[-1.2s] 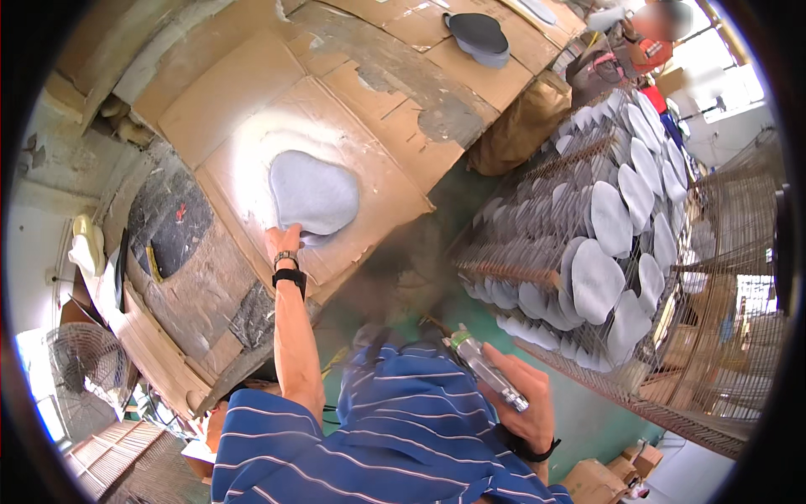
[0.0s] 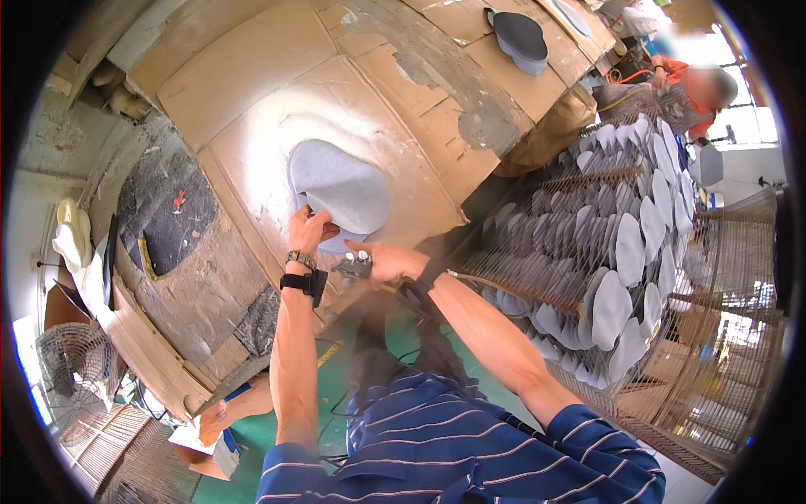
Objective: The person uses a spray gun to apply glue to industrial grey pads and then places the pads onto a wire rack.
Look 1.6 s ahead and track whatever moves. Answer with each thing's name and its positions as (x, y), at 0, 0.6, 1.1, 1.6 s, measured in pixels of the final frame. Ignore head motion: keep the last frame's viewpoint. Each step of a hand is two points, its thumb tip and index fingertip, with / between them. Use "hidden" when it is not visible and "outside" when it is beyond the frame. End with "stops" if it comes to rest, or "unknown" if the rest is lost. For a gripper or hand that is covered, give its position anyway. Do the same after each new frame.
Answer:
metal spray gun: (361, 266) (359, 257) (460, 354) (594, 410)
grey pad: (340, 186) (237, 80) (361, 266) (533, 293)
left hand: (327, 213)/(327, 213) (218, 112)/(225, 73) (319, 290)/(327, 251) (504, 322)/(511, 281)
right hand: (378, 285)/(346, 247) (378, 277)/(363, 230) (460, 362)/(463, 320) (582, 424)/(613, 397)

